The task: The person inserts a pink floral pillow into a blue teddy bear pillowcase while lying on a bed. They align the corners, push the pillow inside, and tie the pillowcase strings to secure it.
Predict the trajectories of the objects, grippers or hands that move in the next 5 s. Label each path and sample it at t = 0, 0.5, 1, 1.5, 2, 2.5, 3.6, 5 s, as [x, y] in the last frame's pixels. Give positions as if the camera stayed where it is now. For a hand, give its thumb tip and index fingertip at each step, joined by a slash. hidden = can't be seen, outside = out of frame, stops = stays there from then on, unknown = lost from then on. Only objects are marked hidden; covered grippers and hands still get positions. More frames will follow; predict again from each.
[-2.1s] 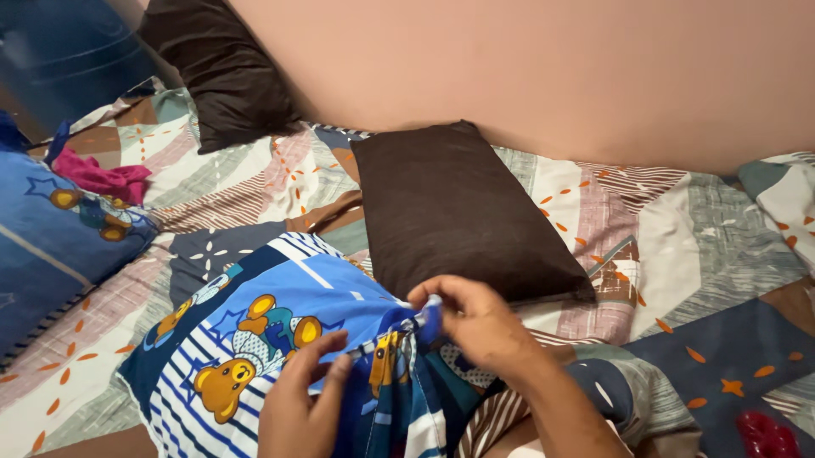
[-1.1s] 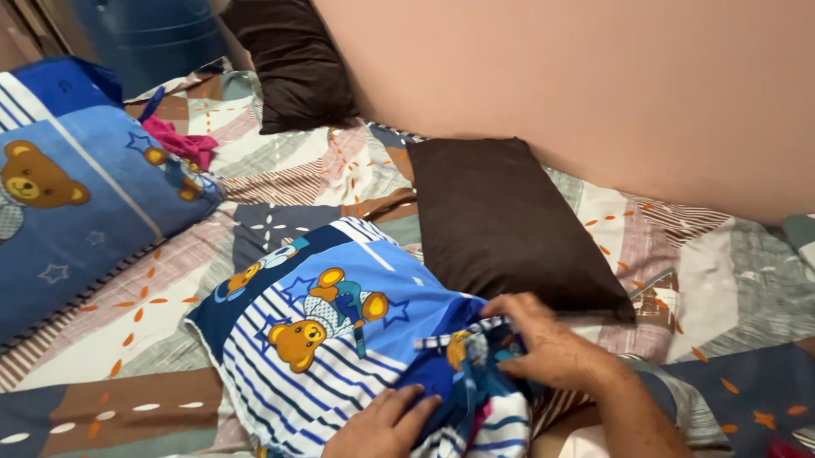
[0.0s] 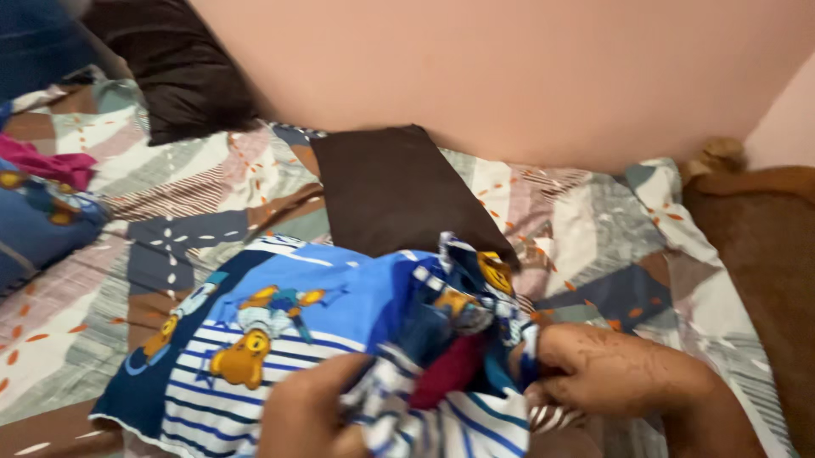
pillow in blue teddy bear pillowcase: [325, 350] [304, 364] [312, 363] [307, 369] [299, 367] [307, 378] [305, 366] [308, 354]
left hand: [380, 417]/[378, 361] [366, 381]/[372, 358] [340, 374]/[358, 356] [270, 325]/[294, 312] [296, 354]/[302, 280] [292, 310]/[297, 295] [296, 342]/[317, 343] [360, 379]/[365, 371]
right hand: [536, 406]/[529, 387] [446, 370]/[424, 300] [425, 328]/[394, 310] [381, 305]/[371, 311] [358, 387]/[337, 336] [352, 339]/[330, 335] [404, 294]/[394, 261] [401, 423]/[420, 359]

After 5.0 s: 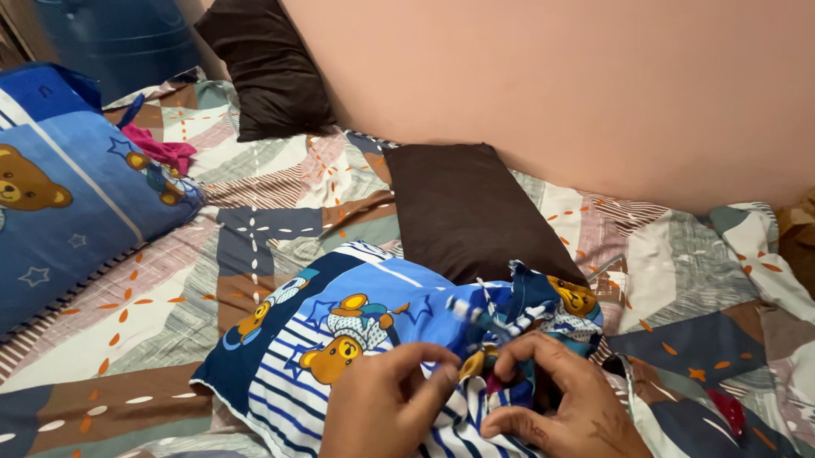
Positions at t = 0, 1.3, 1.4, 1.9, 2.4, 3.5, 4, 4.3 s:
pillow in blue teddy bear pillowcase: [395, 346] [395, 350] [399, 353] [396, 358] [390, 365] [287, 256] [300, 253] [300, 255]
left hand: [444, 376]/[444, 370] [513, 453]/[540, 391] [510, 449]/[541, 398] [489, 405]/[483, 394] [380, 383]/[350, 351] [302, 300]/[277, 274] [295, 364]/[296, 339] [278, 366]/[286, 356]
right hand: [481, 424]/[499, 367] [531, 418]/[525, 364] [561, 430]/[559, 367] [592, 340]/[577, 314] [452, 318]/[460, 293] [361, 269]/[356, 237] [395, 317]/[376, 304] [415, 295]/[414, 277]

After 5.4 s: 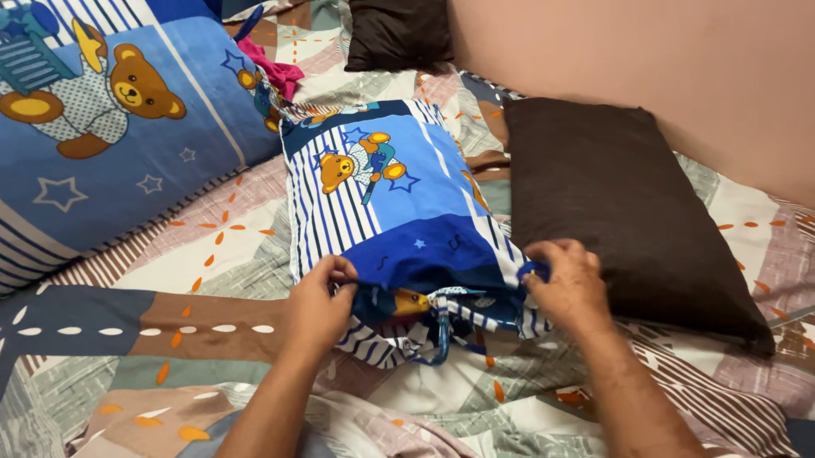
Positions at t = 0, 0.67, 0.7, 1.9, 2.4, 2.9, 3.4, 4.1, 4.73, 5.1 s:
left hand: [350, 283]/[353, 274] [375, 341]/[389, 291] [385, 336]/[400, 293] [419, 311]/[424, 306] [427, 299]/[419, 299] [412, 285]/[418, 292] [406, 281]/[417, 294] [394, 309]/[394, 300] [426, 306]/[424, 260] [325, 266]/[331, 248]
right hand: [524, 278]/[528, 251] [458, 330]/[462, 329] [457, 333]/[462, 333] [439, 302]/[435, 293] [436, 308]/[437, 293] [445, 275]/[443, 270] [462, 255]/[443, 276] [463, 270]/[469, 252] [437, 302]/[440, 281] [451, 285]/[453, 281]

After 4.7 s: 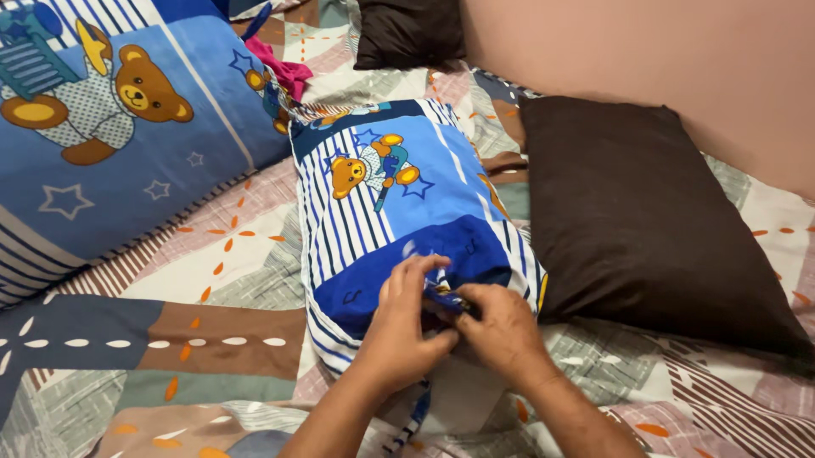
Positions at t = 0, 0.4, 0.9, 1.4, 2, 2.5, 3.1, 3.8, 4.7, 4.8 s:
left hand: [440, 327]/[437, 278] [332, 282]/[339, 262] [406, 336]/[429, 304] [355, 262]/[373, 272] [405, 332]/[386, 242] [344, 286]/[341, 272] [404, 391]/[394, 361] [478, 328]/[468, 303] [409, 278]/[416, 275] [413, 290]/[399, 268]
right hand: [450, 320]/[453, 297] [465, 302]/[468, 298] [476, 276]/[465, 283] [479, 330]/[476, 341] [536, 277]/[538, 266] [569, 291]/[577, 278] [552, 272]/[545, 268] [474, 312]/[475, 316] [472, 359]/[483, 340] [474, 363]/[476, 347]

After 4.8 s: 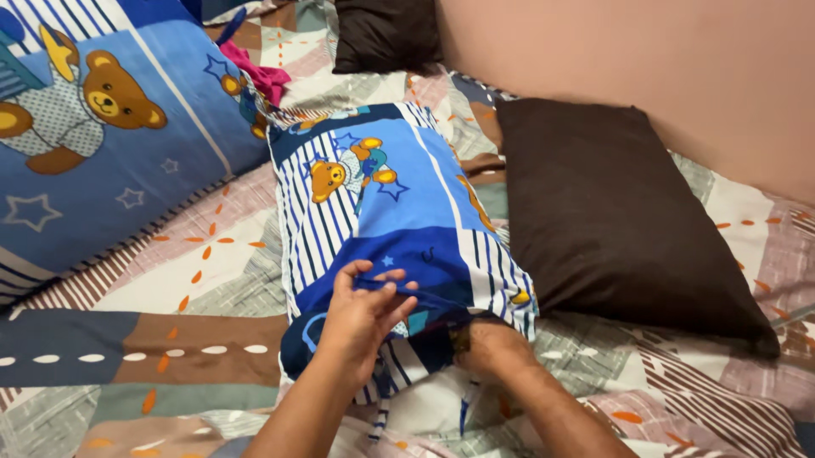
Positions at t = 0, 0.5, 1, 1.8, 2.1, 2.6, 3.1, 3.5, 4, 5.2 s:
left hand: [391, 285]/[377, 264] [427, 342]/[418, 285] [431, 297]/[441, 310] [417, 305]/[429, 319] [432, 304]/[437, 331] [434, 310]/[424, 319] [422, 289]/[430, 306] [418, 289]/[425, 289] [423, 299]/[420, 307] [425, 292]/[436, 284]
right hand: [456, 356]/[458, 340] [456, 326]/[457, 332] [457, 338]/[459, 342] [440, 322]/[423, 284] [444, 328]/[417, 286] [448, 308]/[443, 305] [444, 308]/[428, 280] [449, 263]/[446, 264] [473, 258]/[477, 285] [470, 274]/[462, 269]

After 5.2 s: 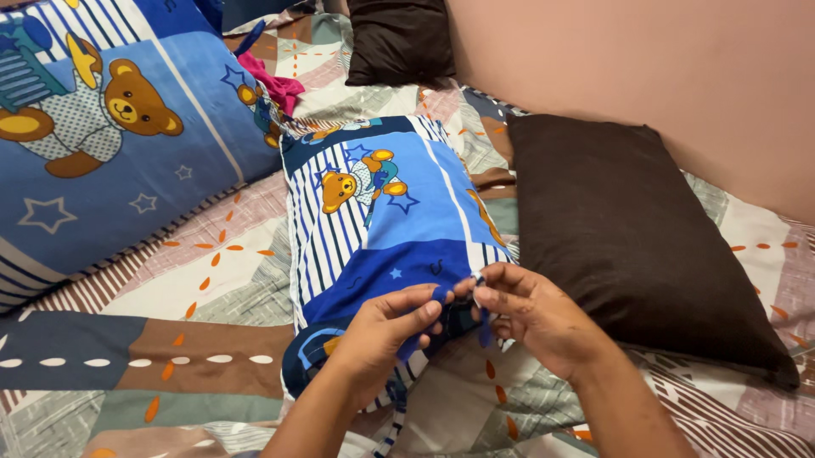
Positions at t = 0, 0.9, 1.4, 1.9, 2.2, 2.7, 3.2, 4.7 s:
left hand: [438, 308]/[449, 300] [435, 302]/[438, 296] [430, 296]/[432, 288] [445, 307]/[443, 296] [450, 320]/[441, 315] [449, 319]/[441, 303] [437, 321]/[422, 314] [427, 296]/[437, 308]
right hand: [483, 292]/[475, 286] [490, 289]/[471, 269] [501, 328]/[496, 333] [484, 278]/[481, 278] [471, 290]/[469, 284] [464, 300]/[466, 293] [444, 322]/[445, 293] [447, 317]/[453, 302]

